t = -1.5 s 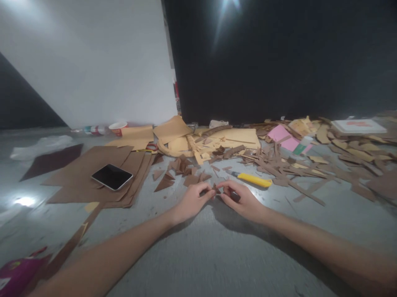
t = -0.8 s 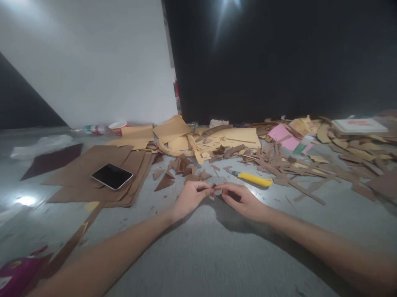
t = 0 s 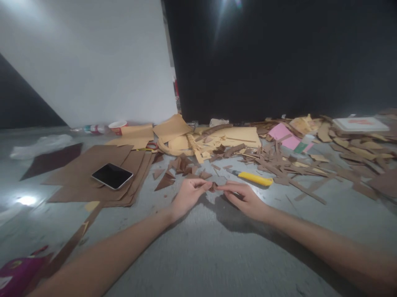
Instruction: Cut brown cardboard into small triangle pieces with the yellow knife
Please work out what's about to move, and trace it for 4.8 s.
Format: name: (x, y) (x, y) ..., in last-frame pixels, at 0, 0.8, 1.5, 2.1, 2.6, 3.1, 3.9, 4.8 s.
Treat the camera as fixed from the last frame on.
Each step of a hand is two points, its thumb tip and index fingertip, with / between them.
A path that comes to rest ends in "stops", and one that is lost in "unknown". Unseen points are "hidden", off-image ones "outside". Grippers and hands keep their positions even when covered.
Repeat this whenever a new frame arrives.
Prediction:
small brown cardboard scrap: (214, 186) (219, 195) (219, 192) (218, 192) (217, 192) (217, 194) hidden (221, 195)
left hand: (214, 182)/(214, 190) (219, 192)/(215, 200) (219, 194)/(216, 201) (218, 190)/(213, 200) (216, 187)/(213, 199) (217, 189)/(214, 199) (222, 204)/(219, 211) (222, 197)/(217, 204)
right hand: (225, 191)/(214, 193) (218, 197)/(223, 204) (220, 192)/(222, 198) (221, 191)/(220, 195) (220, 195)/(216, 190) (220, 198)/(218, 196) (220, 196)/(226, 206) (220, 197)/(226, 205)

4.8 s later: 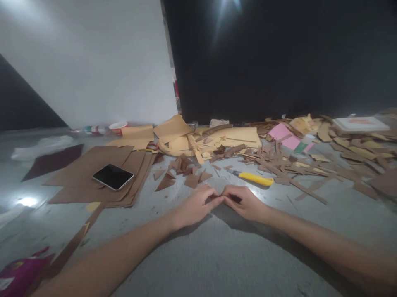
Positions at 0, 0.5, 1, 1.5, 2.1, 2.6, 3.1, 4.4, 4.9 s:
small brown cardboard scrap: (222, 196) (220, 194) (220, 194) (218, 191) (220, 193) (222, 186) hidden hidden hidden
curved brown cardboard strip: (234, 150) (234, 150) (234, 150) (234, 150) (234, 150) (234, 150) (227, 150) (198, 208) (188, 212)
left hand: (223, 198)/(218, 204) (221, 196)/(216, 203) (220, 193)/(215, 203) (217, 189)/(214, 195) (220, 195)/(217, 201) (218, 192)/(219, 194) (214, 191)/(219, 192) (215, 185)/(216, 182) (215, 187)/(215, 177)
right hand: (221, 197)/(226, 206) (222, 193)/(224, 202) (222, 192)/(224, 199) (222, 192)/(225, 198) (222, 191)/(225, 197) (223, 182)/(225, 187) (232, 150)/(232, 154) (218, 204)/(219, 210) (219, 181)/(222, 186)

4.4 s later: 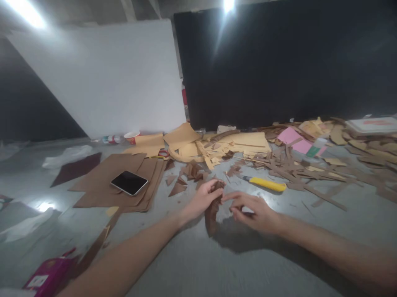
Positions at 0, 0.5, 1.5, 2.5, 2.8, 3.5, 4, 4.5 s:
curved brown cardboard strip: (212, 212) (202, 216) (206, 216) stops
left hand: (226, 189)/(226, 186) (227, 191)/(225, 182) (228, 193)/(223, 189) (230, 195)/(222, 190) (230, 196)/(222, 192) (230, 196)/(224, 198) (231, 196)/(224, 198) (230, 196)/(224, 194)
right hand: (230, 209)/(232, 214) (230, 186)/(233, 191) (229, 186)/(231, 193) stops

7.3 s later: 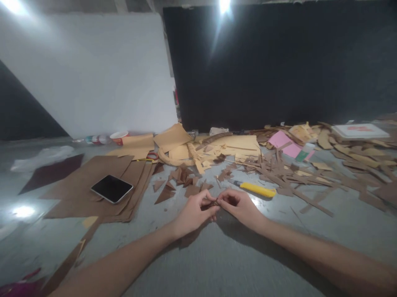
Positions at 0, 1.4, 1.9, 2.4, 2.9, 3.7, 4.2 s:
curved brown cardboard strip: (193, 236) (199, 222) (202, 234) (201, 227) (203, 227) (203, 230) (204, 233)
left hand: (221, 209)/(213, 206) (217, 198)/(218, 190) (221, 207)/(222, 198) (218, 201)/(215, 193) (217, 201)/(214, 193) (220, 205)/(216, 197) (220, 209)/(219, 201)
right hand: (216, 200)/(218, 205) (220, 200)/(215, 196) (218, 202)/(221, 209) (221, 197)/(219, 197) (221, 197)/(218, 195) (221, 200)/(221, 199) (219, 198)/(222, 207)

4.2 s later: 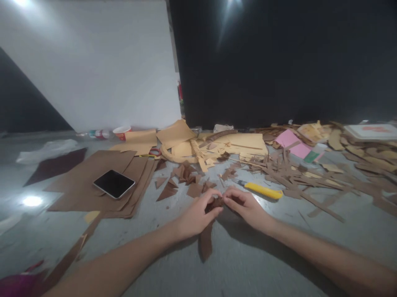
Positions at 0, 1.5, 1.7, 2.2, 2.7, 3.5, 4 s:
curved brown cardboard strip: (206, 233) (207, 236) (219, 196) (241, 166) stops
brown cardboard triangle: (209, 185) (209, 185) (209, 185) (209, 185) (215, 196) (222, 207) (223, 194)
left hand: (223, 209)/(222, 200) (223, 207)/(224, 196) (208, 194)/(213, 183) (205, 195)/(210, 181) (211, 198)/(217, 195) (217, 205)/(222, 206) (202, 183)/(196, 176)
right hand: (223, 197)/(225, 207) (223, 199)/(227, 208) (241, 180)/(241, 186) (250, 175)/(251, 173) (235, 193)/(231, 190) (226, 203)/(224, 210) (227, 196)/(233, 204)

